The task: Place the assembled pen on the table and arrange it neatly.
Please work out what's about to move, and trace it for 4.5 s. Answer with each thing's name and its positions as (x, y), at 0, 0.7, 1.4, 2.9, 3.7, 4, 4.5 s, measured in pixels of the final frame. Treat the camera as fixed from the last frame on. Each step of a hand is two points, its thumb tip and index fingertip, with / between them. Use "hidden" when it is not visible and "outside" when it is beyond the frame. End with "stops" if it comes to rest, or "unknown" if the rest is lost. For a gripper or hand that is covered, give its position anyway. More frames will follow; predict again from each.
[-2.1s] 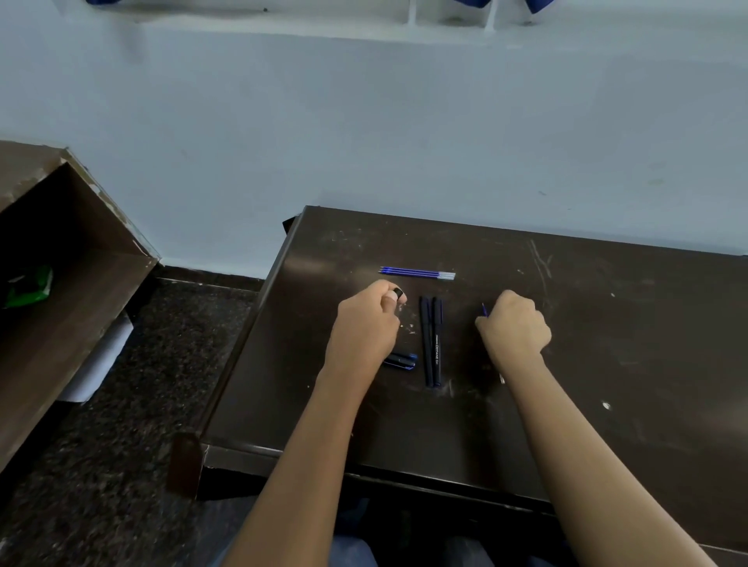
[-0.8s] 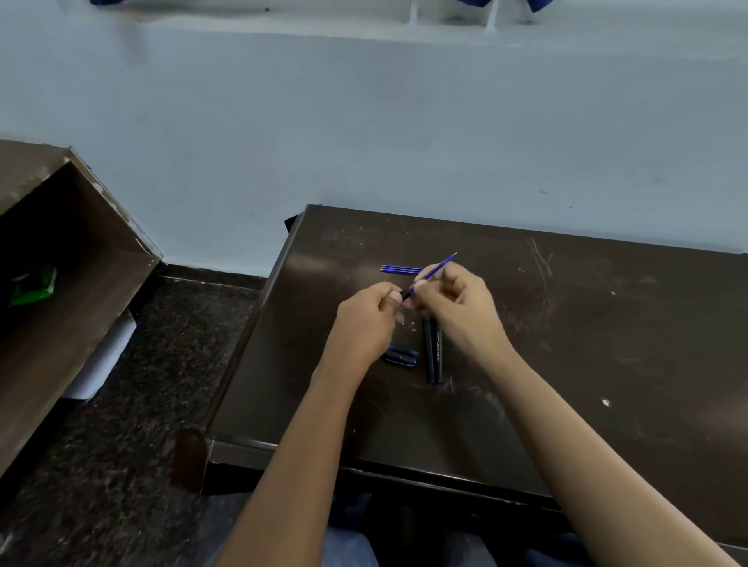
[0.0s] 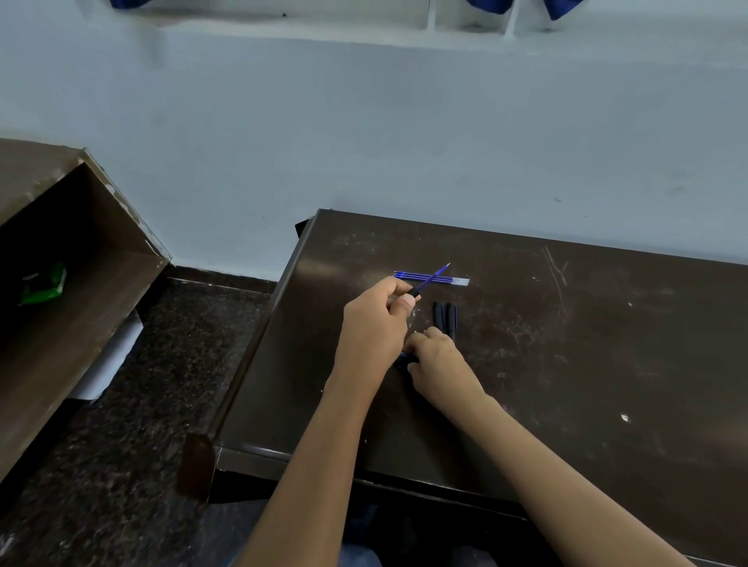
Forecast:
pen grip with blue tip: (407, 357) (473, 269) (471, 264) (438, 277) (435, 276) (431, 279) (426, 280)
left hand: (402, 290)/(409, 284) (405, 293)/(412, 287) (402, 291)/(411, 289) (412, 296)/(415, 298) (415, 298)/(411, 292) (408, 293)/(414, 307) (414, 301)/(405, 303)
right hand: (410, 359)/(404, 343) (471, 261)/(471, 262) (468, 257)/(466, 256) (437, 273)/(434, 263) (431, 272)/(429, 266) (426, 275)/(423, 269) (420, 277)/(418, 271)

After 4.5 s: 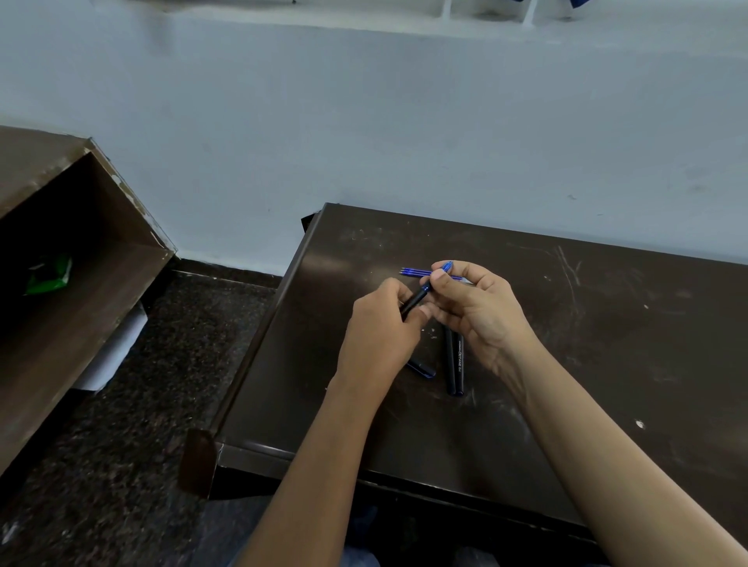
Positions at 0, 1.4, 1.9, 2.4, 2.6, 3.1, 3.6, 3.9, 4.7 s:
black pen (barrel): (413, 303) (419, 299) (418, 297) (404, 289) (406, 295) (402, 303) (406, 305) (421, 308) (438, 320)
pen grip with blue tip: (437, 277) (436, 279) (436, 279) (421, 273) (423, 281) (421, 295) (426, 298) hidden hidden
black pen cap: (420, 369) (420, 369) (420, 369) (409, 372) (406, 373) (470, 286) (467, 285) (455, 298) (467, 308)
left hand: (424, 299)/(414, 301) (410, 296)/(414, 301) (414, 297)/(416, 299) (395, 289)/(395, 291) (397, 295)/(398, 294) (382, 297)/(390, 290) (392, 300)/(397, 296) (408, 300)/(410, 297) (428, 319)/(422, 310)
right hand: (431, 275)/(428, 268) (429, 276)/(426, 271) (426, 275)/(424, 278) (407, 350)/(414, 326) (408, 372)/(407, 352) (465, 295)/(458, 283) (468, 294)/(455, 280) (452, 308)/(440, 295) (444, 321)/(441, 291)

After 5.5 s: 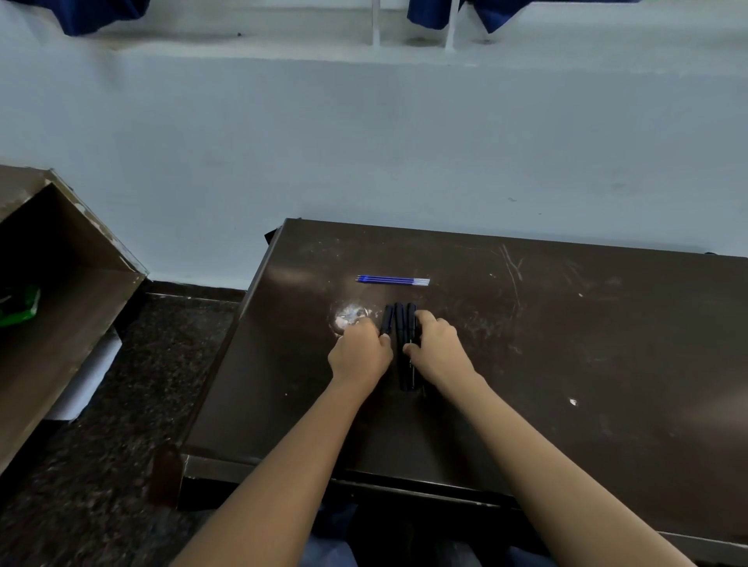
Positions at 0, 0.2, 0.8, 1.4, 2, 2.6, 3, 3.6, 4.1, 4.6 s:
black pen (barrel): (386, 333) (388, 331) (385, 333) (346, 333) stops
black capped pen: (400, 344) (399, 341) (394, 336) (352, 336) (352, 338) stops
black capped pen with white lettering: (411, 339) (411, 337) (403, 334) (361, 332) (361, 332) (362, 334) (362, 343) stops
bunch of blue refills: (393, 279) (393, 279) (393, 279) (393, 279) (393, 279) (393, 279) (393, 279) (387, 280) (445, 317) (462, 331)
left hand: (383, 330)/(374, 334) (387, 328)/(375, 329) (387, 336)/(376, 323) (340, 338)/(332, 321) (340, 334)/(335, 320) (340, 334)/(335, 319) (341, 325)/(334, 311) (349, 321)/(338, 305) (335, 332)/(329, 318) (339, 331)/(339, 315)
right hand: (406, 345)/(416, 313) (405, 347)/(413, 317) (394, 348)/(404, 317) (351, 344)/(362, 310) (365, 338)/(363, 316) (364, 338)/(364, 318) (406, 313)/(406, 296) (407, 279)/(396, 277) (463, 327)/(456, 323) (471, 342)/(470, 344)

